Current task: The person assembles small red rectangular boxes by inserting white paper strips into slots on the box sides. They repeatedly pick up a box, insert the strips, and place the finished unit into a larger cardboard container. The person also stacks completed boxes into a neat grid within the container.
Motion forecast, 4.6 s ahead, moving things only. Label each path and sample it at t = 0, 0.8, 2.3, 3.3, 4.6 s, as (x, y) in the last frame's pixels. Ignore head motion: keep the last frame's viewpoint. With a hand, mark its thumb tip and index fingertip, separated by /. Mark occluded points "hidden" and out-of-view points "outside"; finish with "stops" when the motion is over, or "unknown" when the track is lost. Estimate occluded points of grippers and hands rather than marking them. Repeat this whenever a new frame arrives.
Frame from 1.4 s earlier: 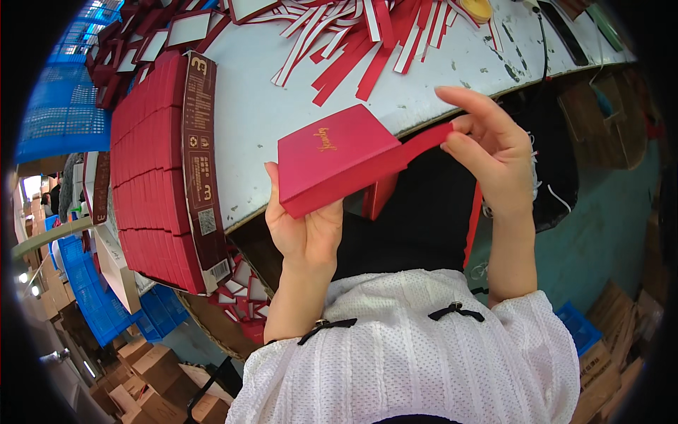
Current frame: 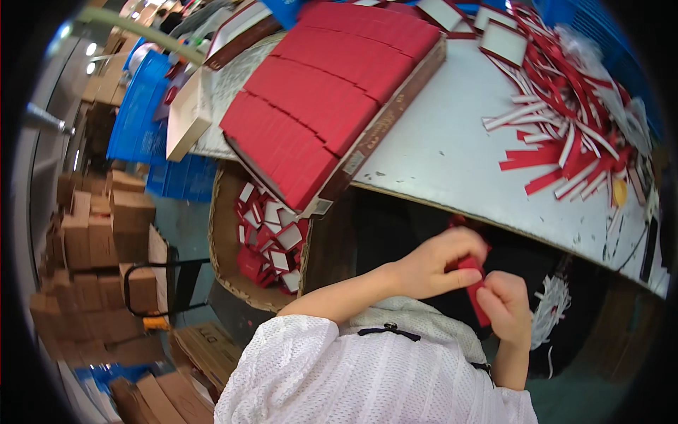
red jewelry box lid: (476, 288) (217, 142) hidden hidden hidden
red paper strip: hidden hidden (559, 178) (522, 238) (534, 269)
left hand: (475, 272)/(480, 252) (203, 139)/(211, 137) (517, 211)/(537, 200) (521, 247)/(521, 258) (551, 256)/(559, 257)
right hand: (481, 291)/(490, 301) (495, 260)/(491, 262) (538, 219)/(534, 233) (523, 269)/(532, 261) (541, 266)/(562, 252)

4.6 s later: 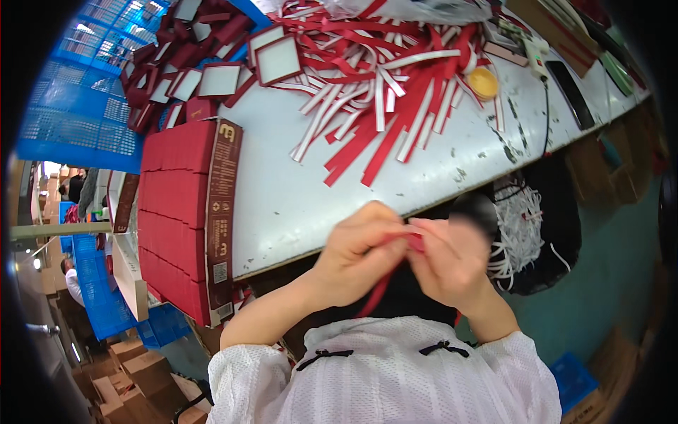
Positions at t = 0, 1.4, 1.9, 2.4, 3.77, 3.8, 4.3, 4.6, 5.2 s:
red jewelry box lid: (278, 59) (373, 209) (362, 234) (360, 236) (336, 234) (337, 233) (339, 217) (338, 202) (349, 217)
red paper strip: (390, 270) (440, 222) (360, 261) (373, 274) (363, 256) (364, 255) (353, 242) (373, 239) (367, 244)
left hand: (400, 247)/(412, 239) (390, 306)/(358, 236) (320, 244)/(341, 228) (360, 264)/(345, 236) (285, 243)/(298, 227) (285, 243)/(298, 228) (318, 236)/(336, 215) (305, 222)/(328, 204) (307, 234)/(344, 213)
right hand: (411, 252)/(419, 228) (420, 219)/(425, 217) (395, 285)/(411, 289) (395, 292)/(415, 298) (412, 236)/(408, 225) (412, 234)/(407, 223) (401, 245)/(394, 232) (424, 245)/(417, 230) (419, 245)/(410, 229)

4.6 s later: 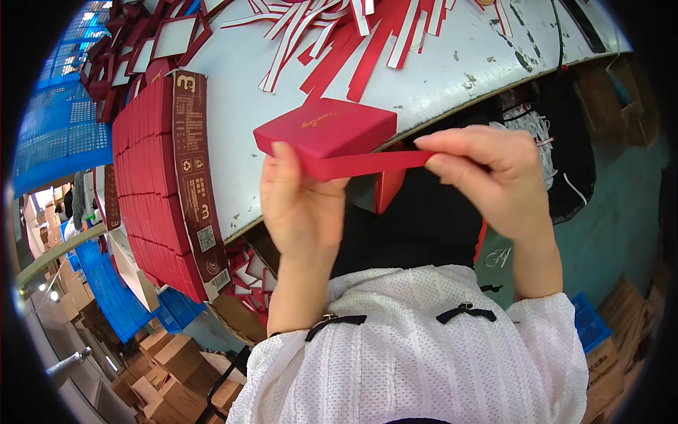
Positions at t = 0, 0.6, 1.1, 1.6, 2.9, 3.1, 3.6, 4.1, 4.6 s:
red jewelry box lid: (324, 134) (346, 146) (358, 146) (357, 151) (356, 207) (347, 220) (169, 300) (173, 278) hidden
red paper strip: (369, 163) (360, 170) (380, 168) (431, 184) hidden hidden hidden hidden hidden
red paper strip: hidden hidden hidden hidden hidden hidden (356, 1) (313, 47) (325, 93)
white backing strip: hidden hidden hidden hidden hidden hidden (356, 1) (313, 47) (325, 93)
left hand: (272, 154)/(299, 125) (278, 170)/(323, 133) (277, 150)/(313, 133) (291, 151)/(326, 132) (367, 212)/(342, 190) (334, 237)/(328, 234) (161, 316)/(165, 304) (162, 277)/(170, 277) (263, 234)/(238, 202)
right hand: (438, 164)/(427, 144) (432, 165)/(417, 142) (443, 141)/(435, 118) (464, 153)/(470, 122) (370, 193)/(374, 197) (370, 35)/(382, 11) (364, 16)/(366, 8) (358, 98)/(337, 95) (376, 223)/(349, 213)

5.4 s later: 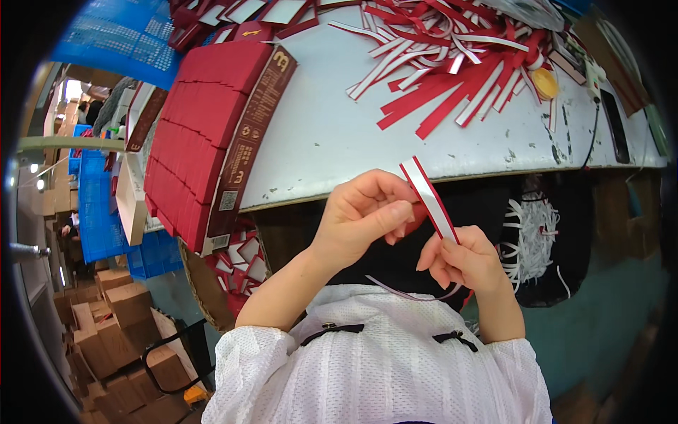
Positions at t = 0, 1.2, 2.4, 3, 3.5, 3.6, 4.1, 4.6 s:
red jewelry box lid: (284, 11) (284, 11) (284, 11) (284, 11) (285, 13) (296, 17) (362, 65) (413, 188)
red paper strip: (432, 206) (424, 194) (390, 183) (468, 207) (545, 275) (543, 275) (478, 190) (494, 142)
white backing strip: (430, 201) (422, 194) (512, 203) hidden hidden hidden hidden hidden
left hand: (400, 207)/(410, 198) (421, 205)/(410, 213) (292, 181)/(304, 185) (452, 208)/(468, 203) (311, 38)/(306, 27) (321, 44)/(318, 38) (286, 49)/(326, 36) (370, 200)/(403, 167)
right hand: (440, 240)/(423, 265) (444, 213)/(443, 193) (565, 223)/(562, 215) (468, 210)/(481, 180) (579, 259)/(555, 258) (568, 248)/(544, 252) (473, 181)/(456, 193) (468, 162)/(472, 165)

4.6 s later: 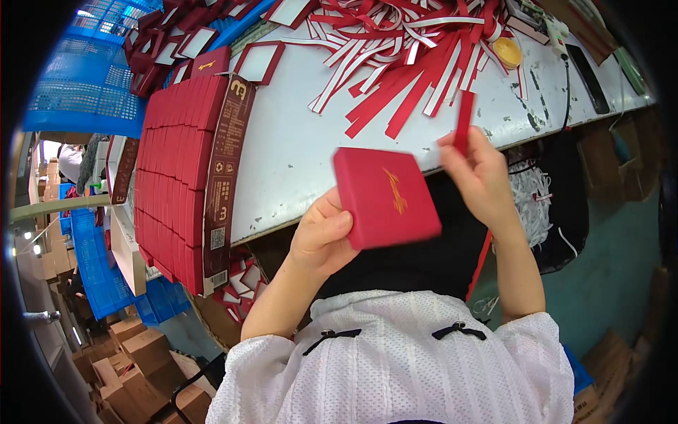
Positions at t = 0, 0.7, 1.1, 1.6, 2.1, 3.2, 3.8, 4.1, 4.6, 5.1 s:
red jewelry box lid: (387, 197) (373, 186) (369, 176) (364, 166) (392, 177) (390, 169) (399, 176) (393, 169) (393, 170) (381, 168)
red paper strip: (464, 127) (385, 211) (400, 212) (399, 198) (398, 195) (405, 196) (402, 196) (401, 191) (401, 187) (399, 197)
left hand: (347, 217)/(376, 175) (375, 238)/(385, 192) (373, 199)/(375, 172) (306, 184)/(331, 158) (311, 176)/(344, 155) (321, 155)/(352, 146) (320, 171)/(372, 155) (342, 161)/(379, 159) (341, 156)/(383, 159) (318, 166)/(350, 154)
right hand: (441, 154)/(447, 155) (415, 233)/(433, 245) (417, 228)/(436, 238) (460, 192)/(449, 176) (451, 183)/(442, 169) (458, 191)/(454, 174) (451, 190)/(447, 176) (435, 202)/(433, 184) (438, 193)/(435, 176) (450, 194)/(445, 180)

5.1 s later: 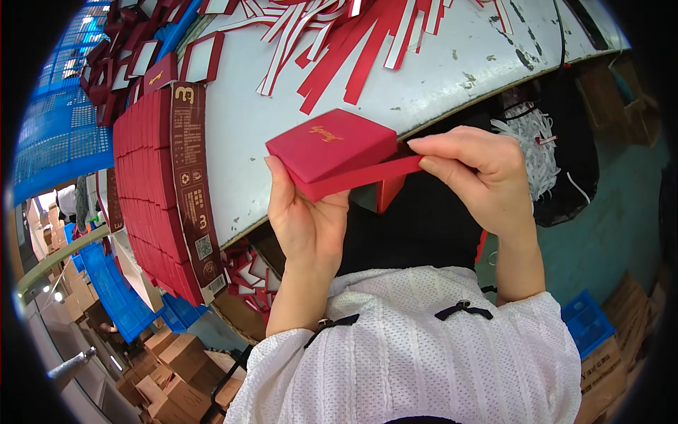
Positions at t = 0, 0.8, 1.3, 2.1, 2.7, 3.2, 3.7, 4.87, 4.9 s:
red jewelry box lid: (332, 148) (343, 161) (354, 185) (341, 211) (180, 325) (187, 320) (185, 307) (189, 294) (189, 294)
red paper strip: (366, 176) (414, 184) (387, 191) hidden hidden hidden hidden hidden hidden
left hand: (264, 161)/(295, 138) (285, 163)/(317, 141) (313, 160)/(353, 137) (334, 221)/(320, 212) (175, 353)/(179, 334) (174, 339)/(184, 326) (173, 319)/(181, 307) (220, 288)/(201, 289) (220, 288)/(200, 289)
right hand: (429, 161)/(419, 146) (437, 158)/(441, 129) (413, 160)/(441, 104) (360, 124)/(350, 106) (397, 143)/(359, 96) (398, 143)/(362, 91) (307, 168)/(255, 142) (196, 299)/(170, 316) (197, 300)/(171, 317)

